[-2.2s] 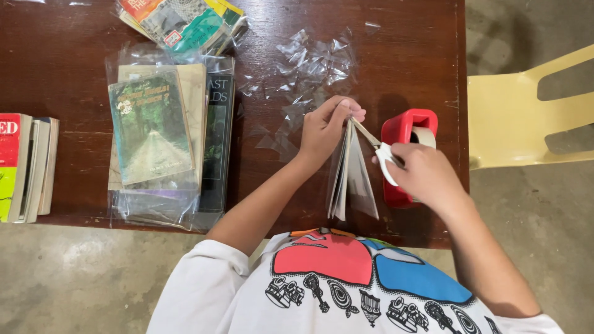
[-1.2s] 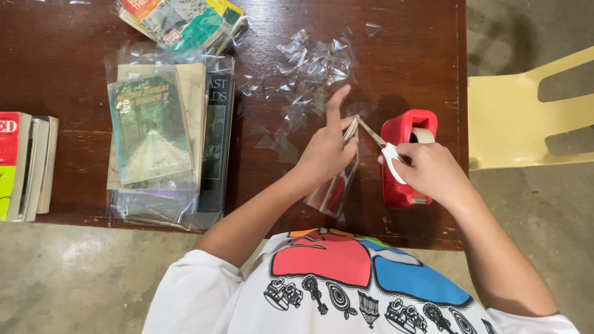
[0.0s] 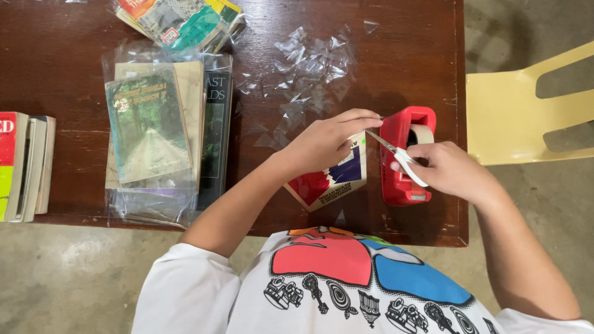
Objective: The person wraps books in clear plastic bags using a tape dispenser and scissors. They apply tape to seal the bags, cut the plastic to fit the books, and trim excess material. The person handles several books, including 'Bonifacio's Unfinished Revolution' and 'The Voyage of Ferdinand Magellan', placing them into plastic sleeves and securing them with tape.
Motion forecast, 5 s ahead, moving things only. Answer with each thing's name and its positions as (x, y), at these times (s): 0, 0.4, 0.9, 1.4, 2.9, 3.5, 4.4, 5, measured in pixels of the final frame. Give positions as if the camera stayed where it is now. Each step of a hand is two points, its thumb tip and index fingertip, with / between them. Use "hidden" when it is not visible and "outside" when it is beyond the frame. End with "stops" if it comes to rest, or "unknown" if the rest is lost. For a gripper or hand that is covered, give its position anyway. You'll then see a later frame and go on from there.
Bonifacio's Unfinished Revolution book: (329, 176) (323, 178) (323, 174) (311, 119) (396, 145) (353, 146) (33, 193) (39, 182)
white-handled scissors: (397, 153) (409, 162) (403, 156) (366, 162) hidden (348, 187) stops
left hand: (340, 143)/(379, 123) (339, 156)/(384, 146) (335, 152)/(390, 135) (273, 125)/(252, 97) (317, 112)/(317, 107) (332, 149)/(327, 117) (68, 190)/(58, 183) (115, 184)/(125, 184)
right hand: (399, 169)/(404, 173) (424, 173)/(415, 178) (406, 171)/(405, 173) (363, 173)/(372, 175) (406, 158)/(416, 144) (393, 171)/(403, 146) (169, 181)/(173, 163) (163, 186)/(183, 157)

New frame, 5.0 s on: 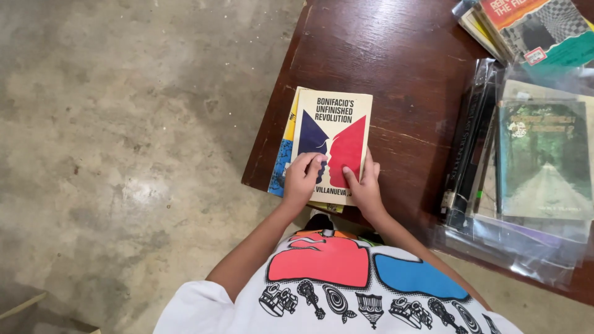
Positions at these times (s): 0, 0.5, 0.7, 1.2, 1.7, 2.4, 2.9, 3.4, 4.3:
Bonifacio's Unfinished Revolution book: (330, 146) (318, 131) stops
small green book with forest trail cover: (545, 160) (545, 160) (545, 160) (452, 122) (414, 129) (486, 168) (563, 191) stops
stack of large plastic-sleeved books with The Voyage of Ferdinand Magellan: (524, 172) (524, 172) (524, 172) (524, 172) (443, 148) (497, 177) (553, 189) stops
stack of books with Reinventing the Filipino: (534, 30) (534, 30) (534, 30) (534, 30) (534, 30) (534, 30) (534, 30) (473, 27) (452, 51)
left hand: (321, 158)/(327, 159) (386, 178)/(388, 172) (430, 177)/(438, 172) (416, 127)/(415, 102) (371, 116)/(345, 108) (451, 178)/(403, 150) (456, 169)/(432, 162) (433, 57)/(400, 70) (408, 60)/(376, 69)
right hand: (342, 169)/(364, 144) (385, 182)/(389, 173) (445, 190)/(450, 184) (513, 168)/(517, 154) (470, 160)/(455, 157) (519, 183)/(528, 174) outside (453, 32)/(485, 14) (422, 52)/(448, 44)

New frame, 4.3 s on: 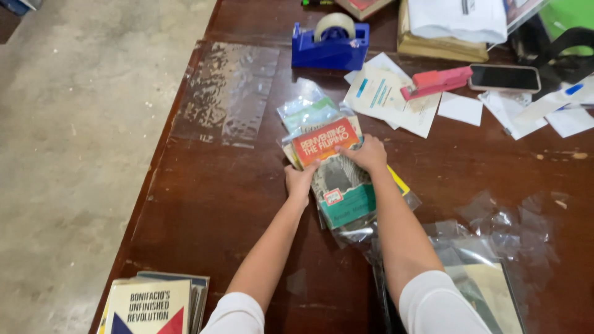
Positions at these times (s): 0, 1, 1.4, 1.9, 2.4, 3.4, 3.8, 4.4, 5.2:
small green book with forest trail cover: (464, 297) (464, 297) (464, 297) (464, 297) (464, 297) (464, 297) (464, 297) (435, 284) (432, 277)
stack of large plastic-sleeved books with The Voyage of Ferdinand Magellan: (459, 289) (459, 289) (459, 289) (459, 289) (459, 289) (459, 289) (459, 289) (438, 293) (434, 288)
stack of books with Reinventing the Filipino: (340, 172) (321, 192) (293, 239) (319, 303) (320, 259) (313, 270) (312, 294) (301, 287) (301, 287)
left hand: (321, 161)/(297, 166) (305, 162)/(277, 153) (280, 166)/(258, 158) (305, 244)/(284, 236) (291, 237)/(276, 212) (292, 240)/(273, 213) (300, 258)/(277, 230) (365, 259)/(356, 258) (377, 268)/(361, 250)
right hand: (335, 150)/(362, 138) (333, 143)/(347, 142) (310, 159)/(327, 167) (339, 238)/(359, 243) (355, 233)/(374, 223) (339, 238)/(366, 223) (380, 316)/(383, 280) (509, 281)/(488, 291) (475, 276)/(468, 280)

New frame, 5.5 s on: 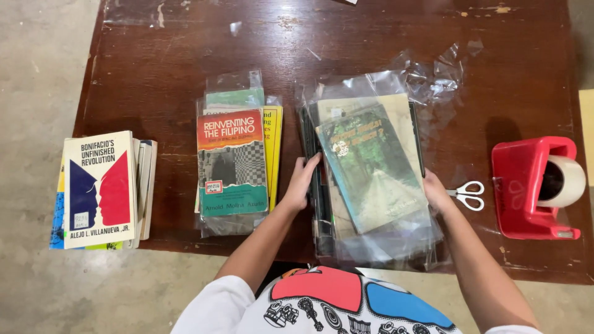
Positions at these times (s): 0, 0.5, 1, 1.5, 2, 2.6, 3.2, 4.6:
small green book with forest trail cover: (371, 167) (357, 171) (315, 141) (288, 151) (276, 158) (310, 148) (283, 143) (381, 166)
stack of large plastic-sleeved books with The Voyage of Ferdinand Magellan: (368, 173) (360, 178) (320, 150) (295, 158) (284, 165) (315, 156) (295, 159) (234, 142)
left hand: (319, 153)/(315, 159) (304, 162)/(306, 164) (256, 128)/(257, 133) (237, 139)/(238, 140) (235, 140)/(249, 147) (257, 140)/(255, 140) (264, 144)/(232, 120) (355, 167)/(338, 147)
right hand: (409, 173)/(408, 173) (406, 175)/(405, 170) (372, 153)/(371, 148) (348, 151)/(348, 153) (334, 160)/(336, 156) (366, 154)/(363, 151) (342, 150)/(349, 135) (415, 233)/(416, 209)

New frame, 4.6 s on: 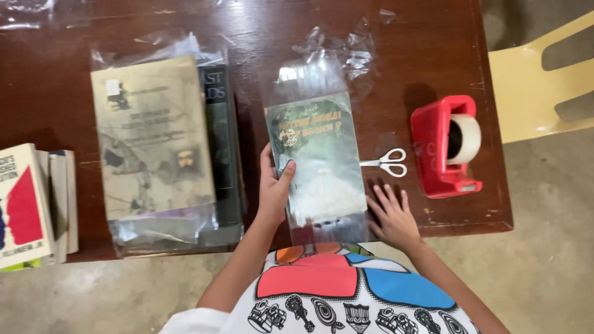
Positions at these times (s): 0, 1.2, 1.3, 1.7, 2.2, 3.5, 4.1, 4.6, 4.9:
white-handled scissors: (384, 162) (384, 162) (384, 162) (384, 162) (384, 162) (399, 135) (397, 132) (369, 138) (369, 135)
small green book with forest trail cover: (316, 160) (312, 170) (313, 174) (324, 170) (324, 170) (324, 170) (338, 169) (322, 185) (324, 188)
pile of clear plastic scraps: (336, 60) (317, 32) (316, 39) (338, 31) stops
left hand: (290, 163)/(273, 143) (296, 165)/(280, 149) (300, 170)/(284, 153) (311, 152)/(300, 132) (344, 98)/(343, 93) (304, 115)/(294, 104) (326, 151)/(313, 130) (333, 134)/(334, 130) (338, 137)/(338, 136)
right hand: (368, 221)/(365, 197) (316, 75)/(317, 71) (321, 71)/(322, 69) (379, 39)/(371, 38) (371, 83)/(365, 81) (382, 164)/(385, 147) (379, 150)/(381, 147) (359, 166)/(361, 160) (359, 161)/(367, 158)

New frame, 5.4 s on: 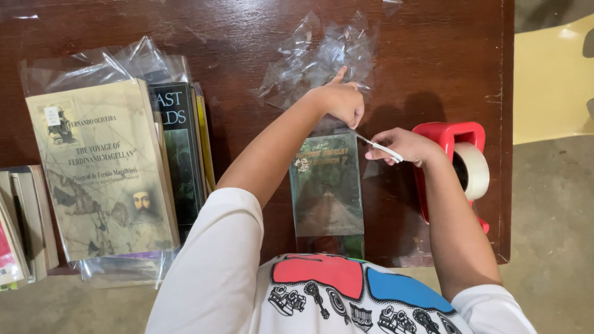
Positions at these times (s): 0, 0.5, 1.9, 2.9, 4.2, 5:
white-handled scissors: (377, 147) (374, 146) (355, 134) (366, 188) (385, 186) (314, 147)
small green book with forest trail cover: (326, 185) (324, 183) (324, 181) (333, 172) (366, 162) (363, 167)
left hand: (352, 127)/(352, 126) (350, 124)/(351, 125) (357, 129)/(357, 124) (319, 160)/(293, 133) (338, 137)/(324, 142) (319, 119)/(315, 123)
right hand: (367, 159)/(372, 154) (362, 157)/(364, 154) (339, 137)/(355, 122) (353, 191)/(364, 174) (380, 177)/(370, 181) (321, 132)/(305, 144)

